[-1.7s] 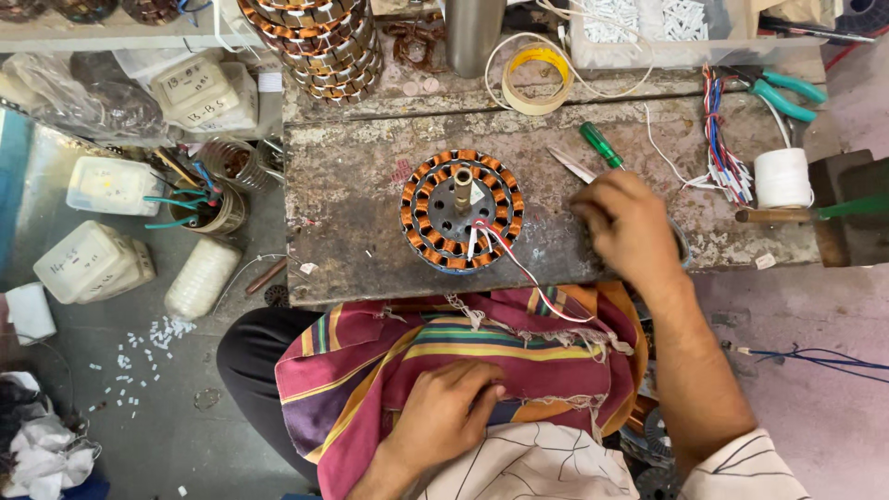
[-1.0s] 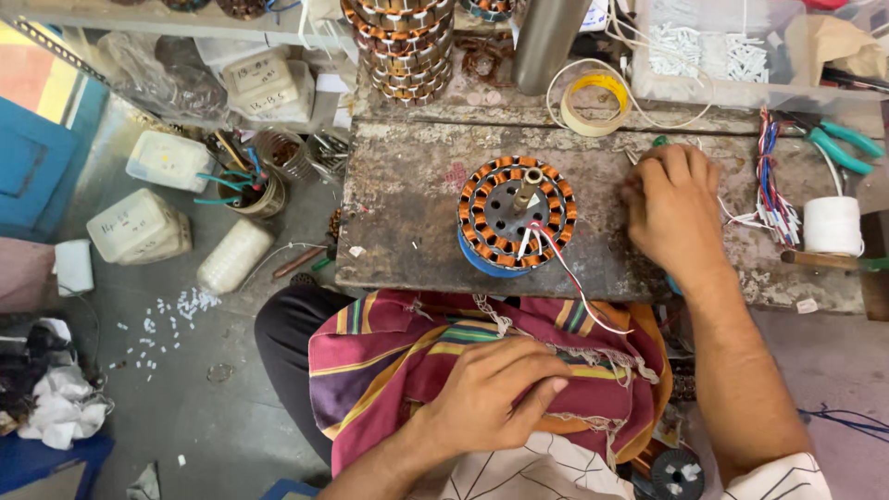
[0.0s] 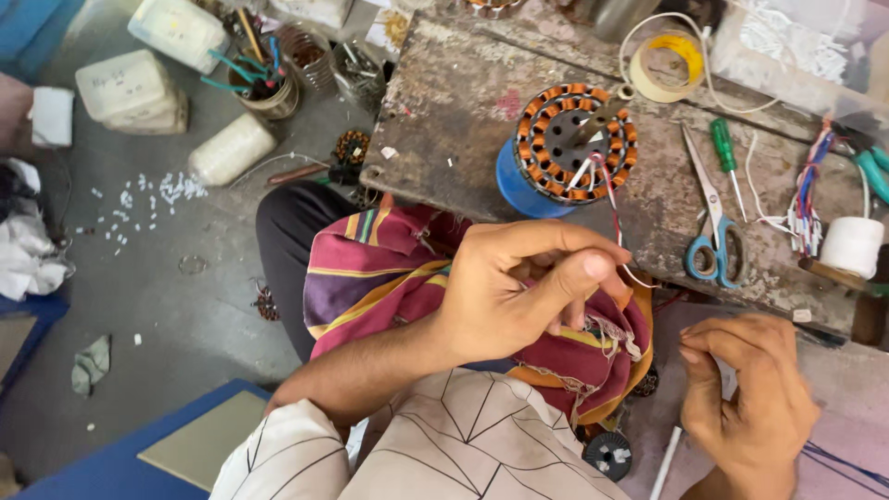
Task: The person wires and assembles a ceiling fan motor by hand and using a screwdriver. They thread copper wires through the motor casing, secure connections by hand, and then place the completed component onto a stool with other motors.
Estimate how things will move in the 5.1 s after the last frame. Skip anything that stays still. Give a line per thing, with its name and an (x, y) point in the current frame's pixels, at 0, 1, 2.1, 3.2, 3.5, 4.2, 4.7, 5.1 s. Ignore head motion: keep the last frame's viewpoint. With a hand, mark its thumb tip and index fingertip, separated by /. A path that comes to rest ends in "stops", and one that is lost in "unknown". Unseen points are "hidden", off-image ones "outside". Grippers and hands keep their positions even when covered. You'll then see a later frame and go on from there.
thin metal pull wire: (689, 283) (567, 328) (620, 292) (595, 288) (616, 265) (809, 48) (806, 50) (753, 72)
left hand: (600, 266)/(617, 259) (554, 335)/(565, 319) (482, 279)/(483, 265) (558, 306)/(581, 287) (532, 281)/(540, 260) (482, 235)/(486, 229) stops
right hand: (689, 335)/(705, 340) (578, 351)/(576, 332) (680, 302)/(691, 291) (613, 308)/(608, 289) (684, 278)/(684, 265) (805, 137)/(814, 117) (785, 128)/(791, 114) (785, 108)/(784, 100)

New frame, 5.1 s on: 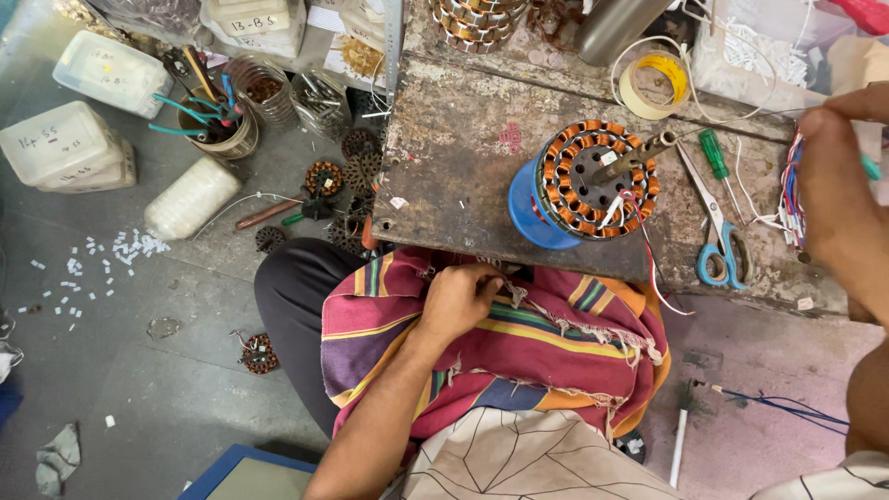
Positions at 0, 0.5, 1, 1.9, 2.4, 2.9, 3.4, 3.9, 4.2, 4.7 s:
thin metal pull wire: (764, 115) (686, 130) (689, 132) (742, 111) hidden hidden hidden hidden (713, 222) (686, 232)
red and white lead wires: (649, 257) (649, 257) (649, 257) (649, 257) (649, 257) (649, 257) (649, 257) (649, 257) (693, 277) (672, 259)
left hand: (499, 282)/(499, 277) (498, 281)/(497, 276) (501, 282)/(499, 277) (736, 120)/outside (782, 130)/(863, 71) (768, 110)/(779, 81) (720, 120)/(719, 108) (640, 162)/(630, 165) (683, 286)/(724, 273) (710, 283)/(705, 281)
right hand: (801, 149)/(796, 140) (709, 129)/(716, 114) (705, 123)/(713, 109) (736, 146)/(747, 95) (619, 204)/(646, 163) (626, 192)/(635, 163) (674, 242)/(692, 218) (771, 224)/(743, 224) (772, 195)/(762, 178) (698, 228)/(706, 218)

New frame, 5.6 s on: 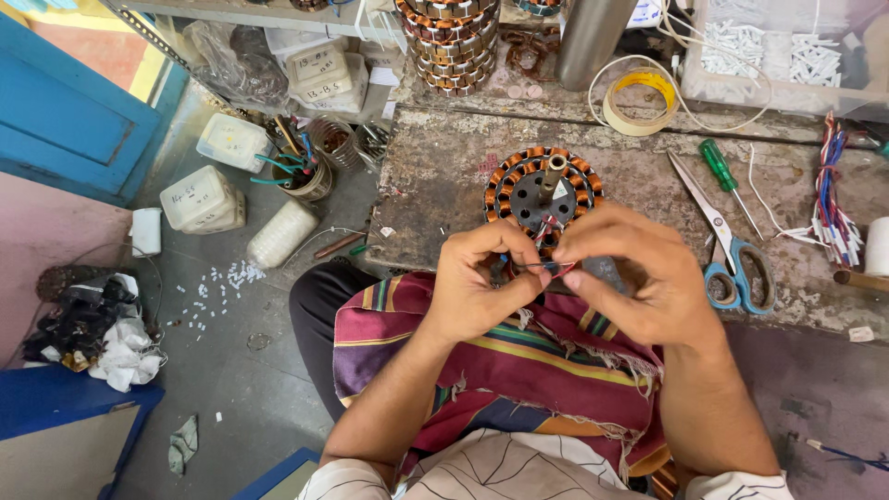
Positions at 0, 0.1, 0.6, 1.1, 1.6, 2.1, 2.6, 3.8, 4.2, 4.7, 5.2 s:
thin metal pull wire: (545, 264) (552, 269) (587, 263) (600, 256) (598, 267) (596, 267) (594, 272) stops
red and white lead wires: (551, 264) (551, 264) (565, 274) (576, 268) (542, 274) (541, 274) (537, 274) (542, 272) (549, 272) (547, 271) (555, 271)
left hand: (545, 276)/(534, 267) (540, 278)/(539, 270) (562, 245)/(581, 266) (586, 256)/(594, 245) (590, 273)/(590, 267) (584, 272)/(581, 262) stops
right hand: (569, 278)/(565, 260) (571, 291)/(569, 271) (601, 264)/(603, 261) (608, 254)/(617, 251) (608, 262)/(615, 260) (606, 264)/(614, 258) (600, 275)/(601, 264) (610, 282)/(613, 274) (602, 272)/(605, 269) (598, 271)/(604, 265) (606, 283)/(613, 274)

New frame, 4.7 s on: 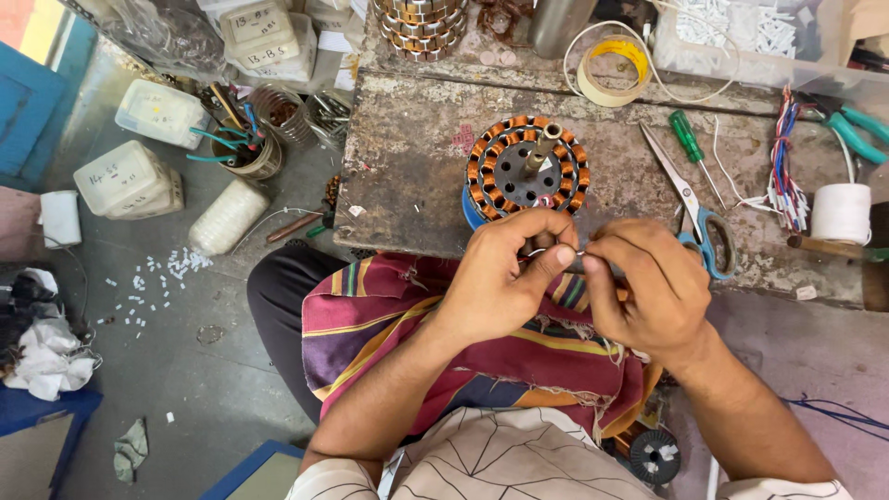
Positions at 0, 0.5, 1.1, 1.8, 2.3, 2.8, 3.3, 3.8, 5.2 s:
thin metal pull wire: (579, 253) (583, 252) (595, 238) (589, 232) (599, 218) (614, 204) (576, 70) (537, 73) (572, 37)
red and white lead wires: (545, 250) (548, 250) (563, 244) (562, 235) (575, 233) (567, 237) (581, 236) (581, 226) (578, 217)
left hand: (571, 252)/(568, 246) (574, 253)/(571, 245) (582, 254)/(573, 240) (568, 233)/(570, 228) (583, 245)/(586, 226) (587, 246)/(574, 220) (572, 18)/(567, 79) (518, 64)/(533, 112) outside
right hand: (587, 247)/(596, 240) (594, 259)/(600, 249) (603, 238)/(599, 245) (605, 229)/(591, 233) (605, 216)/(606, 210) (595, 230)/(600, 218) (613, 218)/(630, 195) (602, 224)/(620, 207) (580, 209)/(566, 182)

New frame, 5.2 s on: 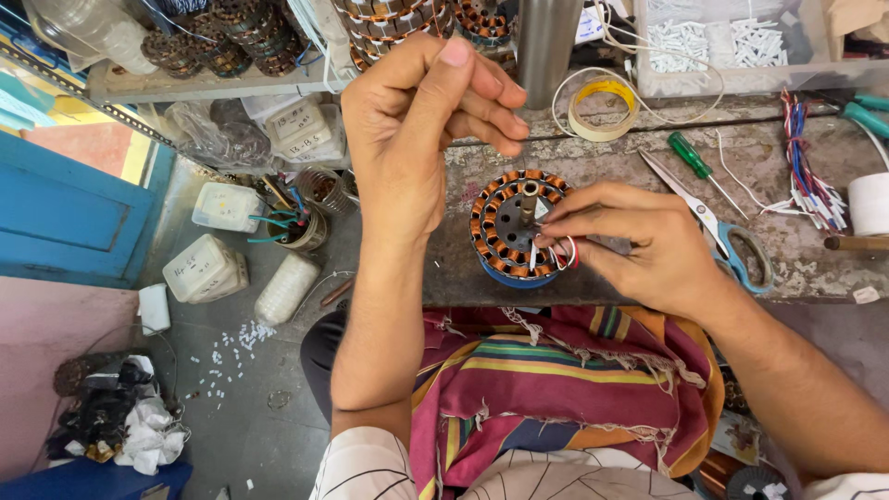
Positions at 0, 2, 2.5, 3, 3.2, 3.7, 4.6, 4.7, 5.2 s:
thin metal pull wire: (500, 125) hidden (467, 88) (467, 115) (469, 112) (484, 94) (480, 112) (472, 101) (552, 138)
red and white lead wires: (567, 256) (503, 239) (503, 237) (511, 234) (521, 229) (517, 230) (517, 218) (519, 217) (544, 219)
right hand: (569, 247)/(548, 226) (558, 261)/(528, 225) (543, 248)/(526, 226) (536, 243)/(536, 227) (541, 241)/(541, 225) (552, 245)/(540, 238) (545, 241)/(538, 224) (544, 236)/(543, 215) (483, 281)/(572, 189)

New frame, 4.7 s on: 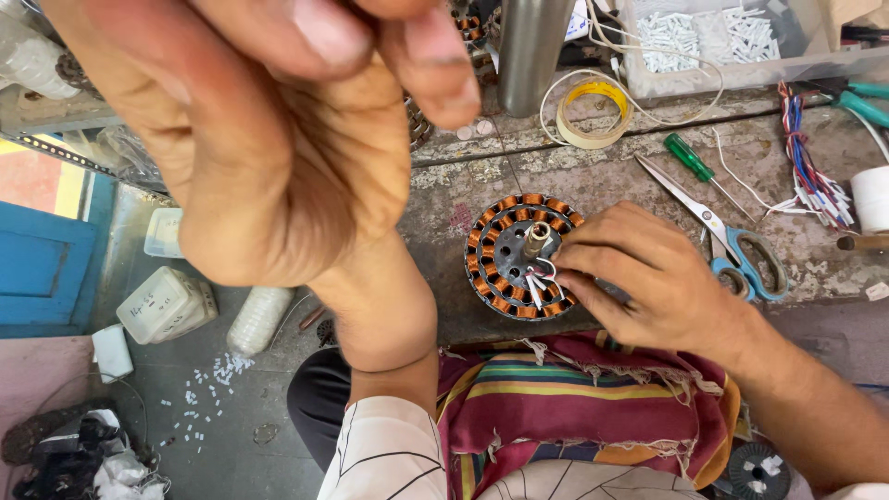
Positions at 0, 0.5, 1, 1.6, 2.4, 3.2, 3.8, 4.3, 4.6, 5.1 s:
copper-wound fan stator with shaft: (525, 256) (535, 261) (551, 257) (556, 238) (551, 238) (554, 239) (557, 239) (552, 231) (555, 232) (548, 242)
thin metal pull wire: (511, 169) (600, 196) hidden hidden hidden hidden hidden hidden hidden hidden
red and white lead wires: (545, 269) (576, 271) (576, 271) (589, 242) (582, 247) (586, 256) (614, 205) (592, 189) (591, 181) (573, 180)
left hand: (212, 30)/outside (598, 245)/(611, 88) (586, 223)/(569, 207) (567, 189)/(542, 187) (549, 172)/(525, 181) (547, 166)/(534, 176) (571, 191)/(546, 193) (559, 174)/(541, 168) (559, 169)/(542, 162) (553, 181)/(527, 181)
right hand: (564, 276)/(565, 257) (496, 323)/(590, 219) (565, 295)/(565, 194) (550, 245)/(569, 226) (549, 247)/(575, 229) (549, 248)/(565, 233) (553, 251)/(562, 243) (554, 252)/(562, 240) (553, 247)/(564, 237) (564, 269)/(564, 248)

